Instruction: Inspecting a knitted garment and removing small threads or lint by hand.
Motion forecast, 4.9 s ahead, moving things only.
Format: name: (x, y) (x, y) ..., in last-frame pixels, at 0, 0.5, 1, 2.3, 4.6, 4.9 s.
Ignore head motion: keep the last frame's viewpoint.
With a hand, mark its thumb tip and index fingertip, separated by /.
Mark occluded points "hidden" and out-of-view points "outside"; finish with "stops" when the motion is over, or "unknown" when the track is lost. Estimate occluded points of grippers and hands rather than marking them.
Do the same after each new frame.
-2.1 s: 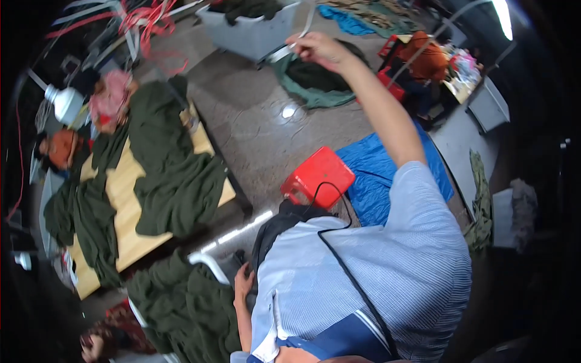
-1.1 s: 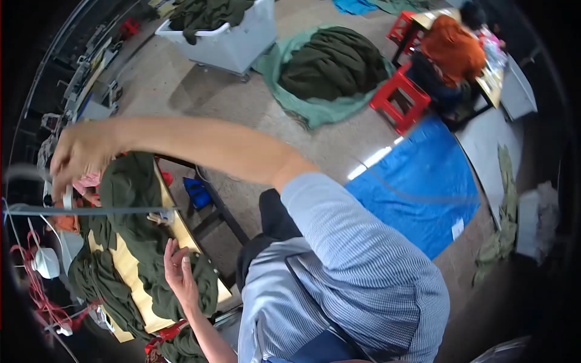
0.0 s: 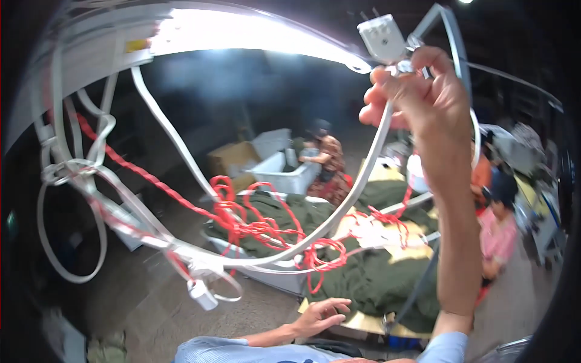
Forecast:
white power plug with cord: (381, 39) outside outside hidden hidden hidden
left hand: (341, 318)/(349, 302) (281, 324)/(276, 315) (204, 350)/(199, 341) unknown
right hand: (379, 70)/(401, 61) outside outside unknown

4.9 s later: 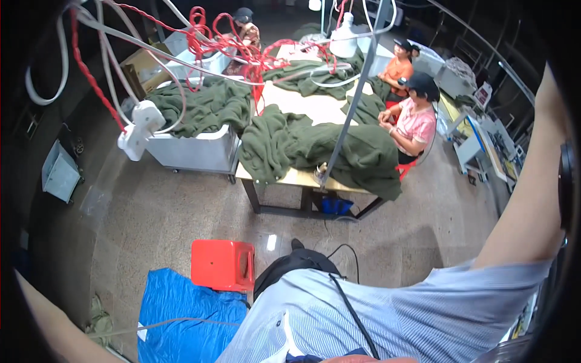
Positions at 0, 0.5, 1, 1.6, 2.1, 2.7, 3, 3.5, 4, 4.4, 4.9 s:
red plastic stool: (222, 265) (222, 265) (222, 265) (222, 265) (222, 265) (216, 251) (207, 246) (243, 220) (244, 212) stops
dark green knitted cardigan with buttons: (272, 143) (272, 143) (272, 143) (272, 143) (272, 143) (272, 143) (272, 143) (272, 143) (264, 153) (266, 154) (261, 143)

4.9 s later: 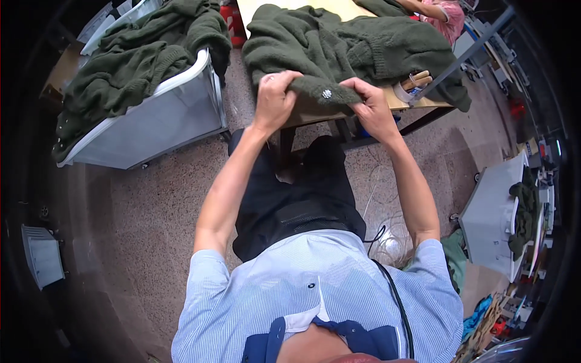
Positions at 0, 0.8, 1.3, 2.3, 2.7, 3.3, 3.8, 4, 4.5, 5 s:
dark green knitted cardigan with buttons: (298, 56) (352, 22) (330, 44) (299, 71) (299, 79) (298, 82) (304, 86) (301, 87) stops
left hand: (293, 87)/(300, 76) (238, 3)/outside outside (383, 15)/(379, 9) (318, 62)/(323, 50) (321, 75)/(325, 63) (321, 56)/(318, 59) (327, 70)/(321, 69) (332, 69)/(328, 67) (333, 70)/(335, 70)

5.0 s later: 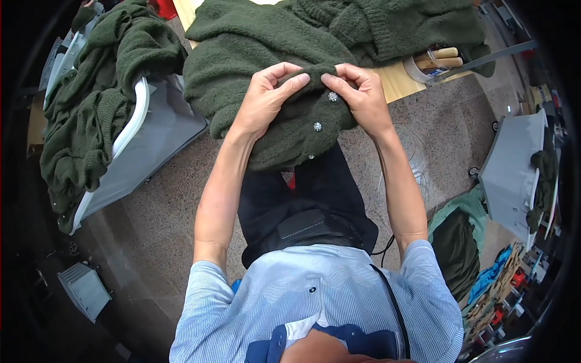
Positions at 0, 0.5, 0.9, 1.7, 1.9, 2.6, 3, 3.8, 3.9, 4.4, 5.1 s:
dark green knitted cardigan with buttons: (268, 83) (267, 86) (264, 88) (275, 90) (274, 95) (279, 93) (281, 94) (265, 78) (263, 79) (266, 82) (266, 87)
left hand: (305, 77)/(310, 73) (311, 91)/(313, 79) (311, 88)/(313, 78) (319, 88)/(317, 82) (318, 88)/(317, 82) (314, 75)/(309, 71) (319, 80)/(313, 71) (317, 82)/(315, 74) (316, 80)/(314, 74) (314, 78)/(312, 73) (311, 72)/(311, 68)
right hand: (326, 78)/(324, 74) (320, 85)/(324, 91) (322, 80)/(327, 88) (334, 133)/(336, 113) (354, 158)/(360, 148) (355, 163)/(367, 159) (357, 193)/(347, 181) (331, 81)/(340, 84) (325, 77)/(335, 79) (324, 74)/(325, 69) (323, 74)/(324, 67)

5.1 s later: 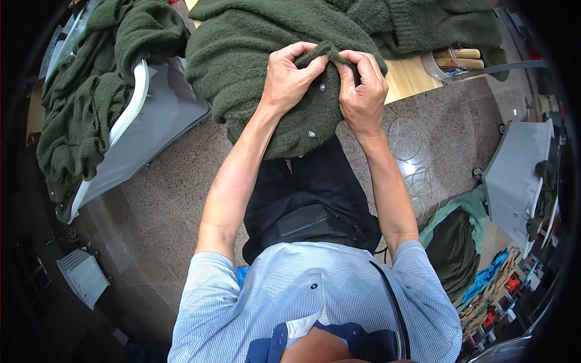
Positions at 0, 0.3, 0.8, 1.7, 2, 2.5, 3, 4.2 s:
left hand: (326, 58)/(326, 54) (324, 60)/(325, 54) (333, 74)/(329, 59) (328, 71)/(329, 58) (327, 70)/(327, 60) (324, 71)/(322, 63) (320, 62)/(316, 56) (317, 65)/(325, 56)
right hand: (340, 61)/(342, 54) (337, 60)/(340, 52) (334, 61)/(337, 48) (330, 66)/(336, 62) (333, 74)/(338, 65) (341, 75)/(340, 63) (333, 71)/(331, 52) (356, 74)/(350, 62)

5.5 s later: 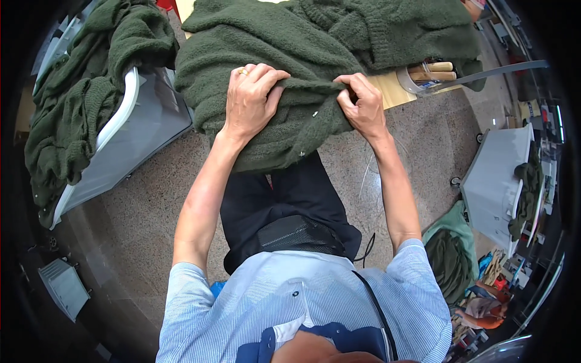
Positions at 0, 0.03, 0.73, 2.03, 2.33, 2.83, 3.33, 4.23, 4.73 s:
dark green knitted cardigan with buttons: (265, 83) (265, 83) (266, 86) (257, 90) (256, 86) (242, 68) (245, 64) (245, 69) (250, 74)
left hand: (279, 85)/(284, 76) (280, 86)/(285, 76) (288, 90)/(292, 80) (293, 87)/(296, 80) (292, 91)/(292, 80) (294, 101)/(295, 90) (298, 102)/(295, 89) (302, 92)/(300, 79) (296, 80)/(299, 72)
right hand: (342, 93)/(337, 85) (346, 86)/(340, 79) (330, 133)/(317, 120) (305, 100)/(298, 89) (307, 92)/(300, 82) (305, 95)/(304, 91) (305, 97)/(303, 92) (313, 81)/(307, 74) (314, 82)/(312, 74)

